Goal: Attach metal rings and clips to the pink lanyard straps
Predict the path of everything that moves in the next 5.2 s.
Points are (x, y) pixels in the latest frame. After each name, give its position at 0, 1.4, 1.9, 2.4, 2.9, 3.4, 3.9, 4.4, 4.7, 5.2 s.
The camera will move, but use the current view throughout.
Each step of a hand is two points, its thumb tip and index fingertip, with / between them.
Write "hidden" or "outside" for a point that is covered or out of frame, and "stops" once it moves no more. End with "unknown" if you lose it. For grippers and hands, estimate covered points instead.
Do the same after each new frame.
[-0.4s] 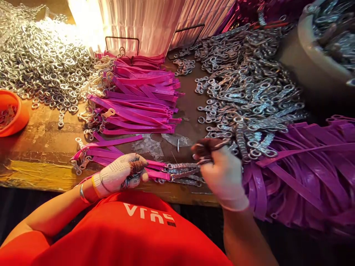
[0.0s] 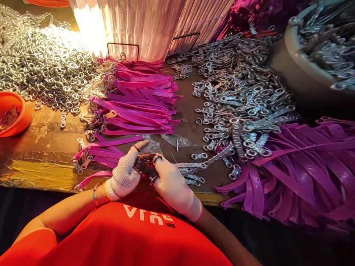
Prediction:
pink lanyard strap: (103, 174) (132, 175) (132, 175) hidden hidden hidden hidden hidden hidden hidden
pink lanyard strap: (116, 142) (116, 142) (113, 143) (129, 160) (138, 168) (141, 168) (139, 168) (137, 174) (129, 179) (133, 175)
silver metal clip: (151, 164) (168, 167) hidden hidden hidden hidden hidden hidden hidden hidden
silver metal clip: hidden hidden hidden hidden hidden hidden (239, 131) (191, 153) (156, 170) (158, 174)
handful of metal rings: hidden hidden hidden hidden hidden hidden (140, 167) (140, 175) (141, 183) hidden
left hand: (147, 160)/(148, 145) (137, 148)/(142, 147) (131, 143)/(136, 139) (151, 154)/(147, 161) (151, 172)/(157, 175) (149, 171)/(152, 177) (151, 147)/(157, 161) (153, 172)/(157, 164) (162, 179)/(164, 168) (155, 176)/(145, 177)
right hand: (152, 170)/(145, 163) (163, 161)/(158, 160) (159, 162)/(150, 158) (164, 169)/(157, 167) (168, 175)/(162, 171) (160, 177)/(159, 178) (241, 139)/(239, 136) unknown

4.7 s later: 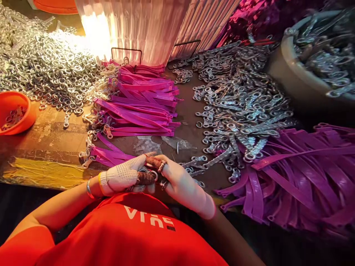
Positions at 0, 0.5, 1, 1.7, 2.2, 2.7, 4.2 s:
pink lanyard strap: hidden hidden (132, 117) (119, 136) (114, 141) (117, 142) (113, 167)
silver metal clip: (156, 170) (159, 174) (177, 170) hidden hidden hidden hidden
silver metal clip: hidden hidden hidden (218, 160) (218, 160) (218, 160) (158, 169)
handful of metal rings: (141, 182) hidden hidden (142, 173) hidden hidden (134, 176)
left hand: (163, 178)/(164, 168) (155, 175)/(146, 177) (163, 138)/(167, 133) (161, 158)/(151, 168) (152, 174)/(154, 177) (151, 171)/(151, 177) (153, 164)/(158, 162)
right hand: (157, 174)/(143, 163) (161, 177)/(165, 185) (178, 160)/(175, 166) (169, 174)/(163, 174) (168, 176)/(162, 176) (162, 175)/(160, 174) (160, 170)/(150, 162)

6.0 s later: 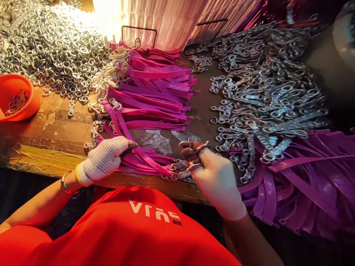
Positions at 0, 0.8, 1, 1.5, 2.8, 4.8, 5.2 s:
pink lanyard strap: hidden (121, 127) (126, 134) (131, 135) (136, 134) hidden hidden
left hand: (123, 150)/(137, 146) (147, 149)/(153, 151) (167, 150)/(167, 156) (167, 155)/(157, 166) (161, 162)/(158, 168) unknown

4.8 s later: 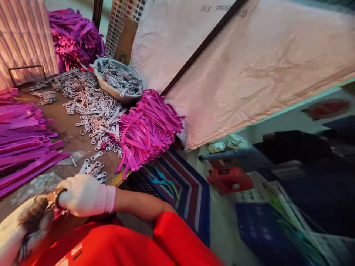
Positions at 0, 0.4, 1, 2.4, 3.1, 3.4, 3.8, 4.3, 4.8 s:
pink lanyard strap: hidden hidden outside outside outside outside (32, 220) (16, 231) (14, 246)
right hand: (55, 205)/(55, 199) (50, 227)/(63, 215) (80, 187)/(76, 192) (76, 192)/(68, 196) (77, 189)/(68, 189) (79, 192)/(72, 194) (75, 200)/(78, 198) (101, 150)/(100, 149) (102, 142)/(101, 140)

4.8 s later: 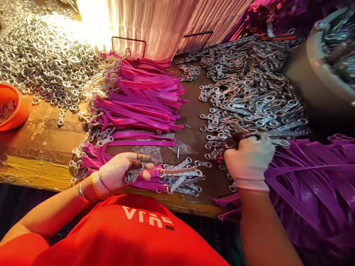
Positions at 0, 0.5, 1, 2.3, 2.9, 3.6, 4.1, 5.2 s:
pink lanyard strap: (130, 174) (123, 180) (123, 180) hidden hidden hidden hidden hidden
pink lanyard strap: hidden hidden hidden (120, 156) (118, 157) (134, 164) (130, 171) (108, 178)
silver metal clip: (236, 139) (152, 173) (162, 181) hidden hidden hidden hidden hidden
silver metal clip: hidden hidden hidden hidden hidden hidden (267, 131) (152, 168)
handful of metal rings: (131, 176) (132, 185) hidden hidden hidden hidden (141, 166) hidden
left hand: (146, 160)/(152, 161) (151, 166)/(157, 171) (162, 171)/(151, 180) (153, 173)/(149, 178) (146, 176)/(146, 183) (103, 155)/(104, 157) (146, 156)/(145, 145) (146, 170)/(148, 161)
right hand: (233, 144)/(228, 140) (155, 170)/(152, 169) (159, 184)/(163, 184) (166, 177)/(161, 177) (165, 184)/(159, 182) (176, 177)/(176, 175) (263, 128)/(259, 129) (157, 177)/(143, 160)

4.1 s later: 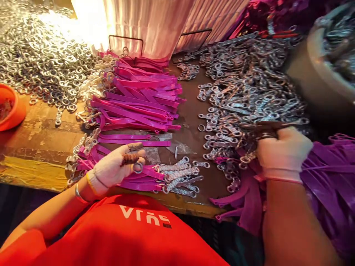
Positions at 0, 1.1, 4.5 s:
pink lanyard strap: (125, 171) (103, 179) hidden
silver metal clip: (263, 132) (147, 168) hidden
handful of metal rings: (136, 167) hidden (124, 165)
left hand: (141, 156)/(141, 146) (141, 171)/(143, 162) (127, 154)/(132, 148)
right hand: (260, 128)/(256, 129) (152, 178)/(138, 161) (274, 150)/(265, 145)

